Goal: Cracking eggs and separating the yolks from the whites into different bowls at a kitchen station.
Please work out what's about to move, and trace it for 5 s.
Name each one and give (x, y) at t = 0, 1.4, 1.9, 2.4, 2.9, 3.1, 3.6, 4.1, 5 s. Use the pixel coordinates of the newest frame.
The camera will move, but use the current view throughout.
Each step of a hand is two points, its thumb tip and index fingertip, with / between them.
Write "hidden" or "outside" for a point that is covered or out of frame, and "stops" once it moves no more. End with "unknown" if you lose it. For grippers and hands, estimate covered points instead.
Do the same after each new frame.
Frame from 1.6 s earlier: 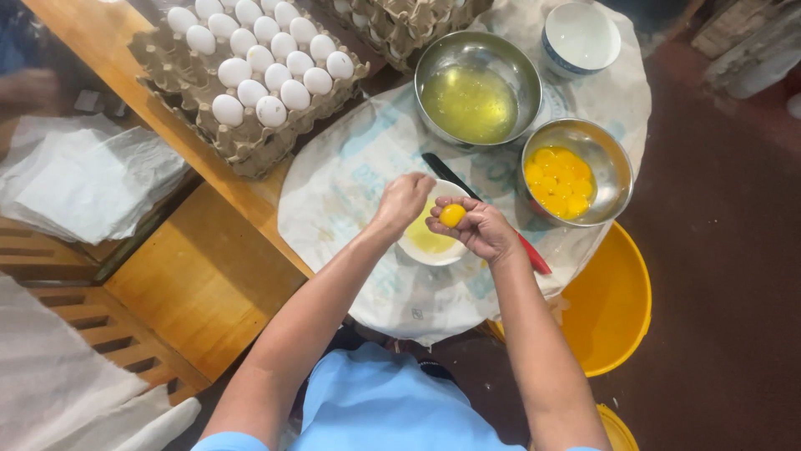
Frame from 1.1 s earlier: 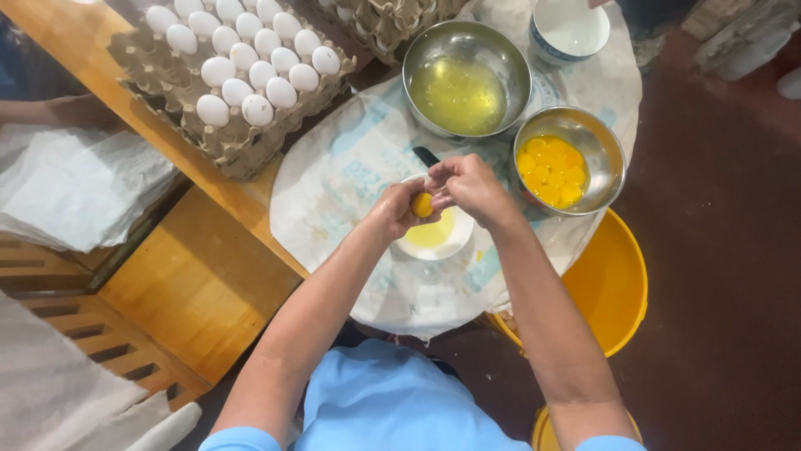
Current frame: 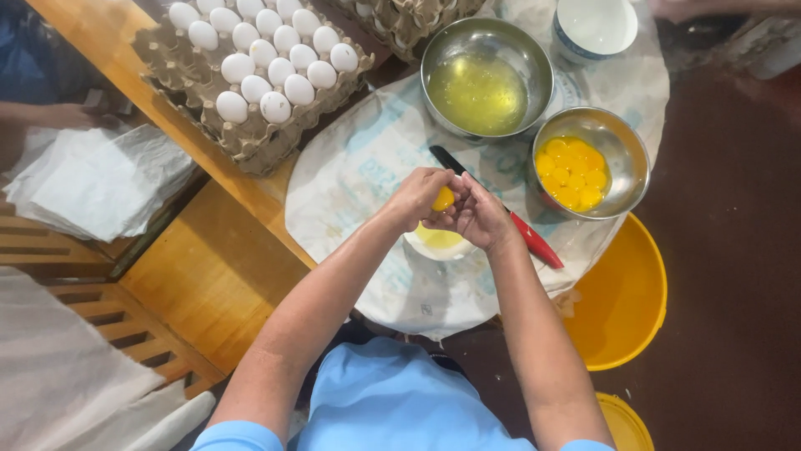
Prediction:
egg yolk: (442, 198) (470, 191) (463, 186) (456, 188) (471, 179) (470, 184) (459, 210) (586, 159) hidden
left hand: (458, 177)/(467, 191) (434, 198)/(443, 191) (457, 209)/(452, 200) (465, 210)/(457, 211) (430, 223)/(434, 218) (413, 224)/(422, 202) (407, 201)/(420, 194) (450, 213)/(448, 203) (437, 119)/(438, 118)
right hand: (463, 171)/(439, 180) (483, 152)/(454, 168) (484, 148)/(452, 162) (476, 154)/(444, 164) (494, 141)/(459, 154) (495, 145)/(458, 159) (477, 182)/(450, 192) (620, 131)/(582, 138) (466, 221)/(454, 203)

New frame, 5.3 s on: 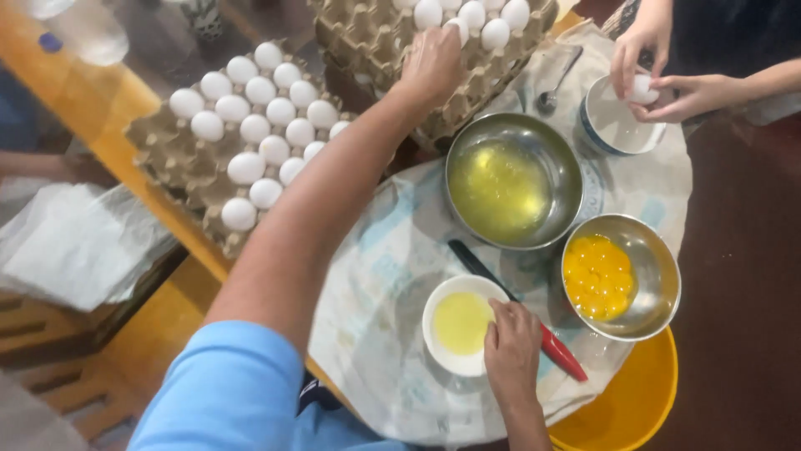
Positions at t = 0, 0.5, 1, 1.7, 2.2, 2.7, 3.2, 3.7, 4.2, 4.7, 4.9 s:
knife with red handle and black blade: (516, 307) (516, 307) (527, 315) (512, 326) (525, 325) (526, 317) stops
white egg (shell): (456, 30) hidden hidden (473, 295) (478, 296) (487, 311) (478, 306) (477, 306) stops
right hand: (492, 325)/(492, 304) (546, 339)/(545, 313) (540, 339)/(544, 326) (524, 359)/(527, 357) (537, 348)/(540, 343) (493, 329)/(502, 302) (472, 316)/(476, 302) (471, 323)/(474, 303) (470, 319)/(473, 298) (485, 325)/(486, 304) (495, 325)/(493, 304)

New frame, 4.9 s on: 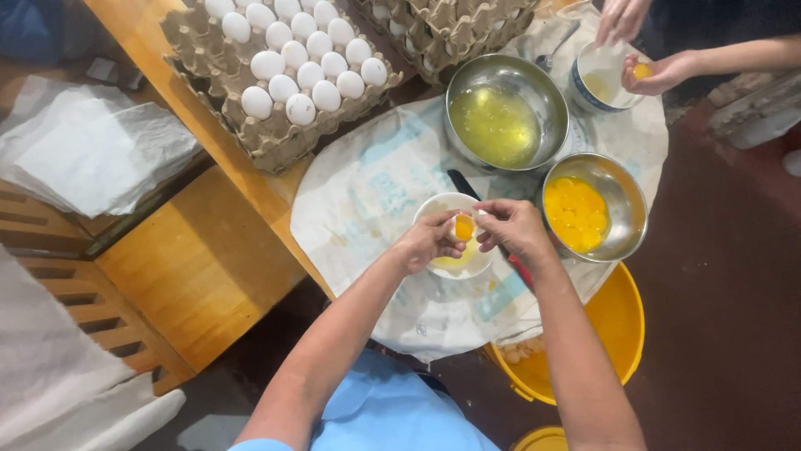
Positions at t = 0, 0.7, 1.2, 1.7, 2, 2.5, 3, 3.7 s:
white egg (shell): (461, 228) (455, 219) (455, 220) (450, 226) (456, 231) (458, 215) (460, 198) (499, 178)
left hand: (453, 221)/(462, 213) (449, 214)/(458, 207) (445, 211)/(459, 205) (452, 216)/(456, 207) (456, 212)/(461, 205) (455, 226)/(451, 207) (445, 183)/(455, 185) (473, 169)/(486, 158)
right hand: (473, 220)/(474, 208) (484, 224)/(484, 209) (606, 284)/(601, 259) (458, 242)/(456, 220) (460, 241)/(455, 214) (454, 239)/(451, 212) (458, 240)/(456, 213) (466, 240)/(458, 216)

